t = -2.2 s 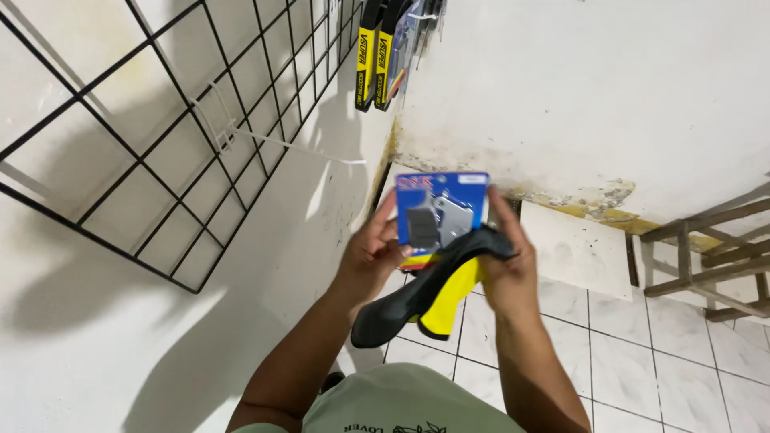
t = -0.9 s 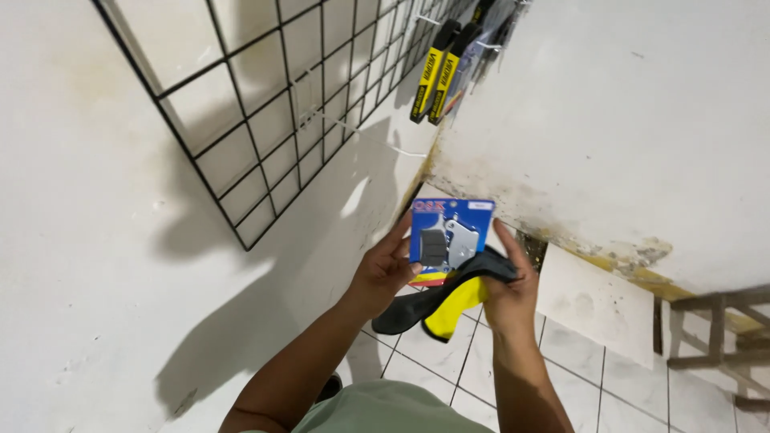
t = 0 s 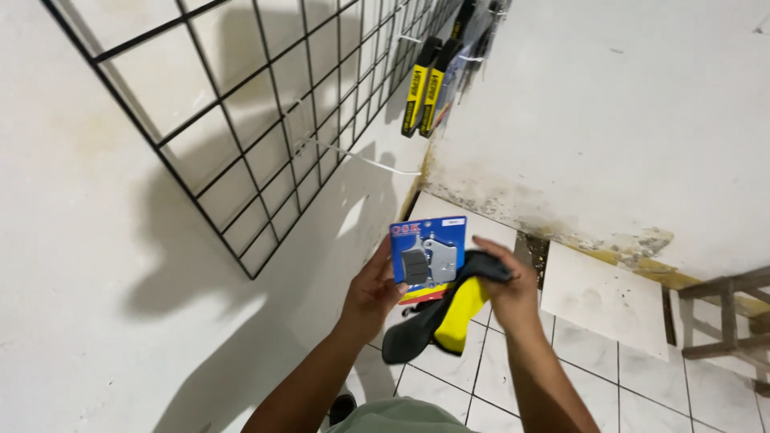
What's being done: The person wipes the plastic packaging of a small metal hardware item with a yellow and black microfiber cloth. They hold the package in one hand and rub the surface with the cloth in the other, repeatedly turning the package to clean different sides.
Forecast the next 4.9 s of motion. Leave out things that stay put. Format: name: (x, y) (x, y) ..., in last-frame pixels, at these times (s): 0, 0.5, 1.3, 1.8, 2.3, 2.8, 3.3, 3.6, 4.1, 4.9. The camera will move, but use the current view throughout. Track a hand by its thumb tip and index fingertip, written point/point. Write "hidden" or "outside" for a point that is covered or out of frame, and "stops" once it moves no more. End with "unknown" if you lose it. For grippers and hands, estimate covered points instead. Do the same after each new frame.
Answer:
blue OSK brake pad package: (427, 257) (408, 284) (450, 260) (491, 202) (515, 110) (519, 37) (500, 12) outside outside outside
yellow and black microfiber cloth: (448, 310) (484, 60) (437, 7) stops
left hand: (405, 285)/(390, 232) (387, 315)/(371, 259) (428, 290)/(420, 236) (468, 229)/(460, 181) (490, 135)/(489, 83) (498, 63)/(495, 7) (488, 49)/outside (486, 29)/outside outside outside
right hand: (470, 276)/(472, 244) outside (483, 280)/(491, 236) (503, 231)/(524, 189) (522, 142)/(545, 102) (526, 69)/(549, 27) (509, 45)/(521, 0) (495, 28)/outside outside outside

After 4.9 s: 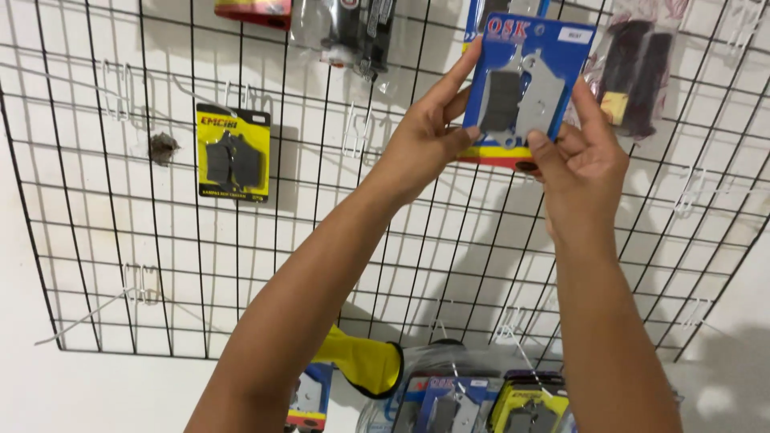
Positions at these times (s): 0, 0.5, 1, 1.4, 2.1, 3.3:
blue OSK brake pad package: (526, 94) (524, 26) (516, 0) (514, 7) (506, 28) (507, 38)
left hand: (476, 136)/(475, 40) (478, 68)/outside (469, 41)/outside (465, 48)/outside (469, 57)/outside (472, 59)/outside
right hand: (535, 140)/(574, 83) (535, 76)/(579, 15) (531, 47)/outside (526, 52)/outside (521, 63)/(561, 13) (519, 71)/(557, 30)

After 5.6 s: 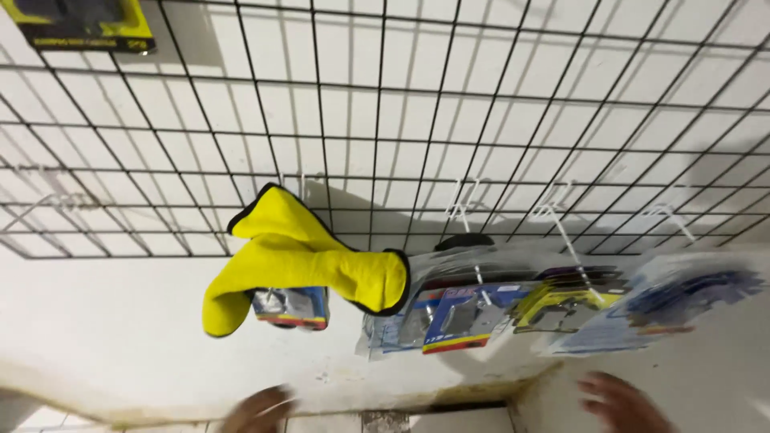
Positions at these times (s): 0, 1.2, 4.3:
blue OSK brake pad package: (467, 316) (503, 410) outside
left hand: (308, 422)/(320, 410) outside/(469, 423) outside
right hand: (603, 393)/(589, 378) outside/(530, 432) outside

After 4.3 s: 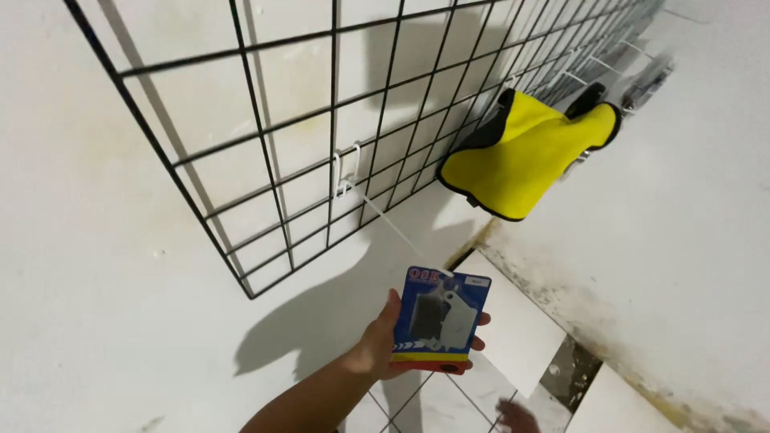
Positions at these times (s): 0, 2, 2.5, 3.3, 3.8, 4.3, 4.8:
blue OSK brake pad package: (439, 319) (482, 363) (485, 367) (496, 367) (485, 352) (489, 366) (484, 388)
yellow and black microfiber cloth: (523, 154) (431, 415) outside (446, 428) (444, 419) (460, 429) outside
left hand: (390, 286)/(467, 288) (442, 326)/(506, 370) (447, 331)/(494, 353) (455, 314)/(537, 371) (451, 316)/(485, 334) (459, 325)/(531, 366) (455, 342)/(520, 388)
right hand: (506, 393)/(501, 389) outside/(421, 406) outside/(418, 401) outside/(422, 403) outside/(443, 396) outside/(442, 393) outside/(422, 409)

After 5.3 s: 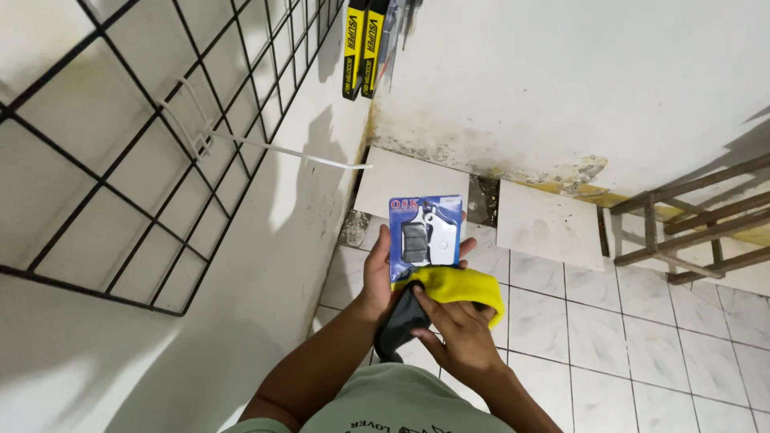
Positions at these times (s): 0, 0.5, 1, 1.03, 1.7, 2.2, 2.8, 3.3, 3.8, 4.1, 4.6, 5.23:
blue OSK brake pad package: (425, 239) (458, 228) (452, 222) (447, 221) (426, 213) (442, 226) (427, 222) (433, 220) (455, 224) (448, 223) (438, 230) (440, 230)
yellow and black microfiber cloth: (439, 298) (423, 279) (419, 273) (416, 274) (440, 270) (438, 288) (453, 289) (447, 279) (448, 280) (451, 281) (450, 291) (445, 286)
left hand: (388, 227)/(448, 215) (395, 225)/(468, 228) (405, 225)/(448, 208) (401, 228)/(445, 208) (386, 197)/(453, 189) (395, 225)/(417, 213) (389, 204)/(449, 194) (394, 205)/(457, 198) (411, 211)/(478, 213) (404, 211)/(469, 208) (398, 221)/(464, 210) (399, 236)/(457, 212)
right hand: (411, 336)/(417, 291) (391, 318)/(423, 253) (378, 313)/(419, 249) (376, 316)/(416, 252) (409, 314)/(424, 265) (389, 340)/(402, 283) (417, 328)/(432, 275) (408, 329)/(419, 276) (399, 333)/(407, 275) (405, 334)/(415, 276) (410, 335)/(438, 280) (418, 336)/(450, 276)

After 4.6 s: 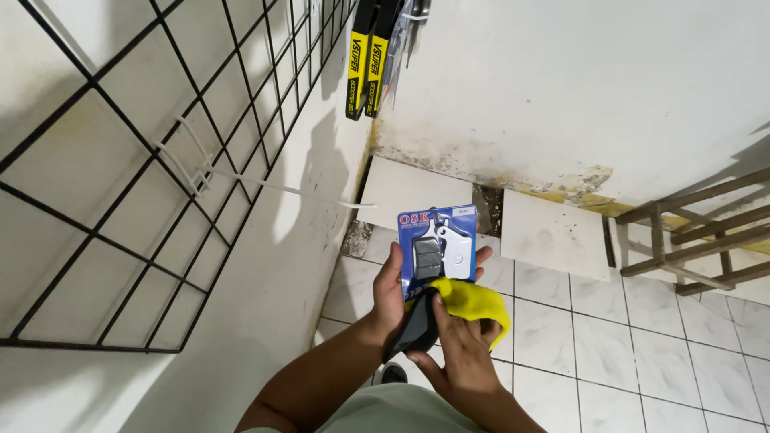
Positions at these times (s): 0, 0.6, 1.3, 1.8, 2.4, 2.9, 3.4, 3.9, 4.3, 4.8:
blue OSK brake pad package: (438, 250) (439, 250) (440, 248) (440, 246) (431, 239) (450, 250) (449, 246) (431, 246) (430, 252) (432, 265)
yellow and black microfiber cloth: (450, 310) (445, 307) (436, 309) (434, 317) (450, 307) (447, 306) (464, 305) (479, 297) (471, 296) (454, 316)
left hand: (398, 242)/(464, 230) (398, 256)/(457, 232) (398, 258)/(439, 217) (395, 251)/(438, 211) (389, 231)/(454, 219) (403, 234)/(476, 239) (407, 235)/(473, 229) (391, 231)/(453, 212) (387, 241)/(449, 220) (388, 249)/(437, 220)
right hand: (410, 356)/(438, 299) (417, 358)/(450, 297) (430, 347)/(451, 289) (425, 347)/(448, 293) (423, 341)/(438, 294) (404, 347)/(411, 301) (413, 342)/(418, 299) (452, 325)/(462, 287) (456, 322)/(457, 289) (468, 333)/(476, 291)

